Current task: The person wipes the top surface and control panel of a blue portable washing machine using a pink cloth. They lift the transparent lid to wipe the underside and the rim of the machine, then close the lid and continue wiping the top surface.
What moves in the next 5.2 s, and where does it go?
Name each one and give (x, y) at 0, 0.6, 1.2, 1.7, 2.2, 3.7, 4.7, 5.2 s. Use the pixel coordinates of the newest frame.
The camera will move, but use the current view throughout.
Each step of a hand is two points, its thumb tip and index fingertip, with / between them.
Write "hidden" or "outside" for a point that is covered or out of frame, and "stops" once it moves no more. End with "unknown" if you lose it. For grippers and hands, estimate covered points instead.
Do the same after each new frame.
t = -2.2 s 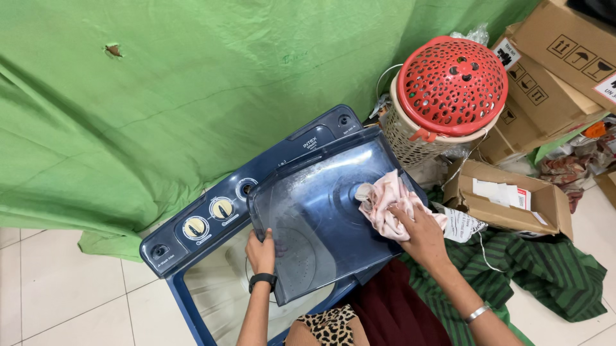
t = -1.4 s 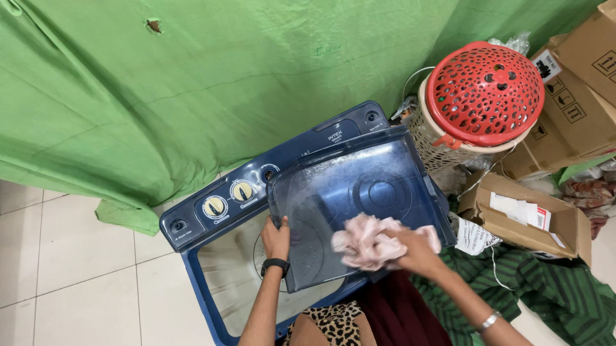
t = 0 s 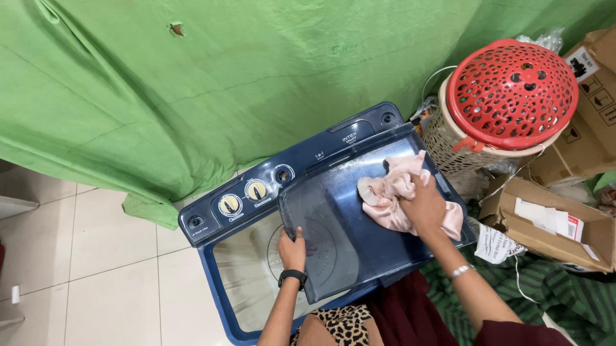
pink cloth: (399, 197) (316, 225) (395, 183) (304, 194) (413, 156) (315, 207) (333, 250) (394, 208)
transparent washing machine lid: (371, 212) (379, 213) (378, 213) (378, 214) (378, 224) (377, 226) (374, 232) (392, 189)
left hand: (299, 227)/(292, 227) (283, 219)/(295, 227) (288, 220)/(293, 222) (281, 219)/(290, 219) (287, 218)/(295, 230) (278, 219)/(303, 219) (290, 214)/(307, 219) (317, 215)/(330, 217)
right hand: (401, 199)/(411, 175) (310, 243)/(307, 218) (390, 196)/(407, 174) (306, 223)/(283, 210) (395, 175)/(400, 151) (302, 214)/(313, 197) (329, 276)/(318, 253) (395, 234)/(383, 213)

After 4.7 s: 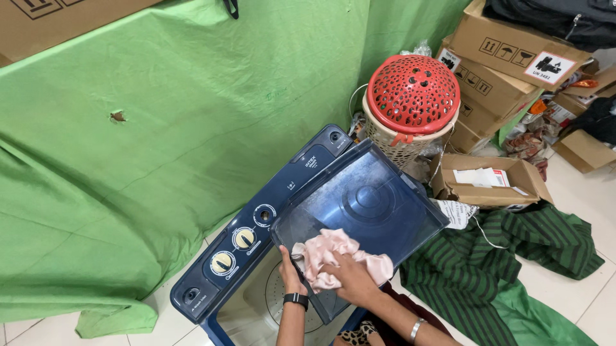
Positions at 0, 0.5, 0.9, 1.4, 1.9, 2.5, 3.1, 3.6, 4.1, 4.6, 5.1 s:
pink cloth: (333, 257) (366, 201) (369, 193) (360, 200) (331, 217) (255, 240) (272, 259) (256, 288) (283, 251) (227, 326) (232, 333)
transparent washing machine lid: (360, 227) (356, 188) (366, 181) (368, 177) (371, 191) stops
left hand: (281, 245)/(296, 245) (305, 236)/(315, 236) (305, 224)/(313, 227) (319, 219)/(317, 224) (287, 236)/(275, 239) (221, 259)/(207, 258) (214, 256)/(205, 252) (213, 256)/(204, 251) (207, 259)/(198, 255) stops
right hand: (339, 282)/(322, 266) (377, 221)/(360, 208) (374, 216)/(363, 198) (365, 218)/(355, 201) (331, 241)/(325, 219) (252, 266)/(244, 243) (268, 259)/(282, 253) (246, 285)/(254, 281) (275, 248)/(277, 246) outside/(227, 323) outside/(202, 339)

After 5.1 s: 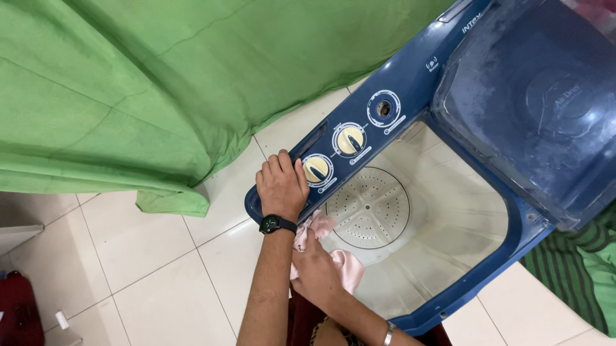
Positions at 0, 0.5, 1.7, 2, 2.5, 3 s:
pink cloth: (322, 250) (335, 287) (454, 252) (428, 276) (474, 190) (431, 149)
right hand: (296, 276)/(287, 250) (316, 322)/(318, 297) (438, 284)/(429, 253) (420, 303)/(406, 282) (458, 201)/(441, 189) (429, 170)/(411, 158)

